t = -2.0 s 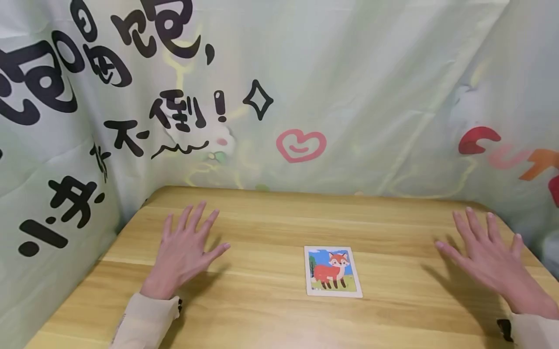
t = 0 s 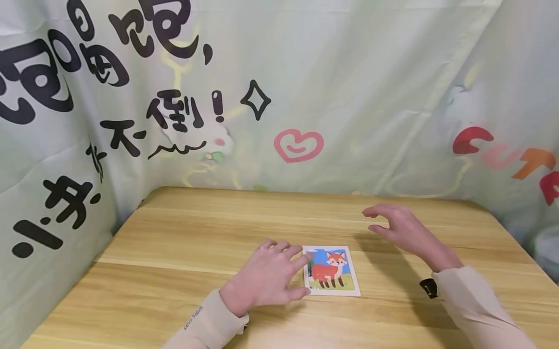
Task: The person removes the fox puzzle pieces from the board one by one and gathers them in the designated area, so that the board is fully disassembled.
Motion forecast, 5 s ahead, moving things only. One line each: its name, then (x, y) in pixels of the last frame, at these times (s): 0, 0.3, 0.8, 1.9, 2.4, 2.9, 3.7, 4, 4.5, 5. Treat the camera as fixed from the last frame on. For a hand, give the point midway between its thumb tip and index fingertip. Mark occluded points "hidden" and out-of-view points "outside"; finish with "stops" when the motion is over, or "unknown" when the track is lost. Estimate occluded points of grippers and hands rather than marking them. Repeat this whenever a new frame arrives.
left hand: (317, 275) (320, 284) (331, 311) (324, 311) (323, 303) stops
right hand: (372, 222) (362, 223) (349, 231) (322, 252) (320, 254) (322, 260) (321, 257) (320, 256) (323, 259) (324, 258)

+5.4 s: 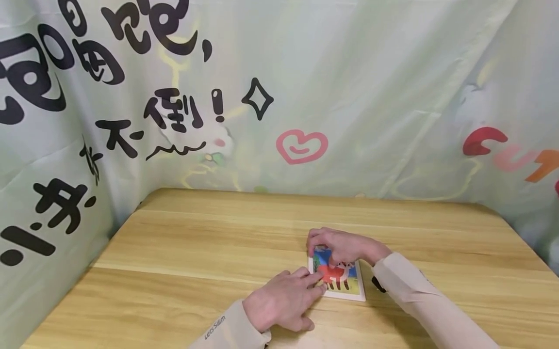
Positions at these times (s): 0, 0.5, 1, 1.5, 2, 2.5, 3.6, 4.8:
sky and treetop puzzle piece: (320, 257) (320, 257) (320, 255) (323, 253) (324, 253) (331, 254) (327, 240) (371, 241)
right hand: (329, 263) (329, 263) (330, 262) (329, 260) (326, 253) (336, 254) (331, 238) (373, 237)

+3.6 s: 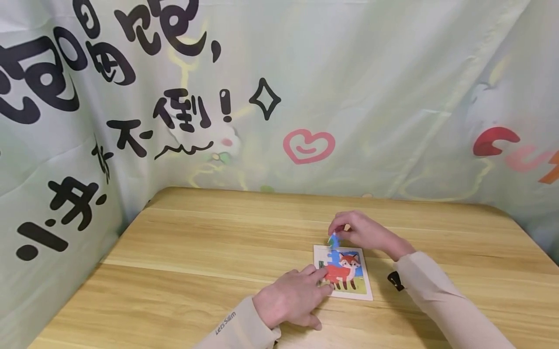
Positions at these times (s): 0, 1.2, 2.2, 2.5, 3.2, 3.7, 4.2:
sky and treetop puzzle piece: (334, 240) (378, 242) (389, 243) (389, 243) hidden hidden hidden
right hand: (337, 238) (380, 238) (391, 235) (381, 236) (348, 249) (343, 257) (341, 259)

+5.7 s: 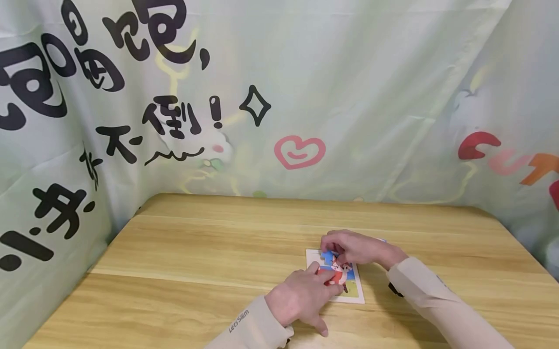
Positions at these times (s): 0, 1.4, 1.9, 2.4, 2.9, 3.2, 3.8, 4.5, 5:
sky and fox ear puzzle piece: (330, 258) (355, 237) (382, 237) (395, 244) (406, 247) (407, 247) stops
right hand: (337, 261) (361, 235) (390, 233) (400, 241) (412, 246) (413, 245) (414, 245) (392, 239) (371, 244)

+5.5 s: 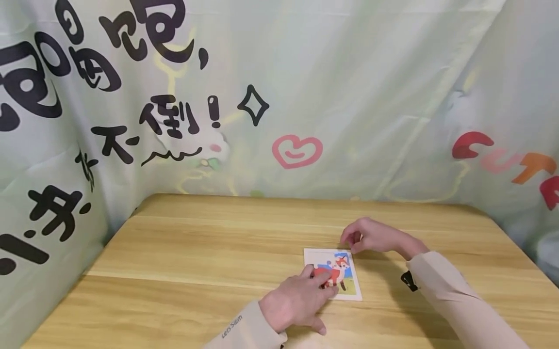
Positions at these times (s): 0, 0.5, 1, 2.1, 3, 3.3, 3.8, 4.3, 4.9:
fox face puzzle piece: (341, 261) (341, 261) (342, 259) (341, 260) (342, 257) (347, 250) (360, 245) (379, 244) (397, 242)
right hand: (350, 251) (345, 259) (346, 261) (345, 260) (345, 256) (350, 248) (363, 241) (379, 238) (398, 237)

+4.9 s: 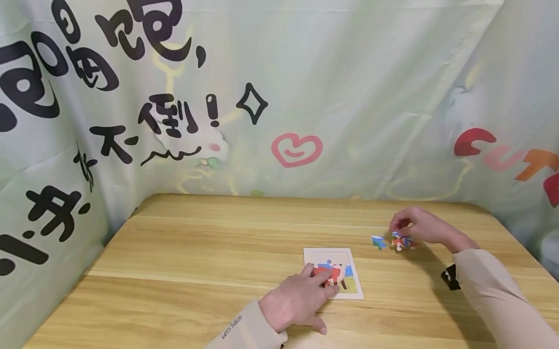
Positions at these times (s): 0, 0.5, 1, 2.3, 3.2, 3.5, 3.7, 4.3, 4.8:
fox face puzzle piece: (398, 240) (415, 241) (425, 243) (431, 246) stops
right hand: (399, 235) (416, 235) (426, 238) (396, 229) (347, 241) (338, 246) (332, 250) (322, 258) (321, 262)

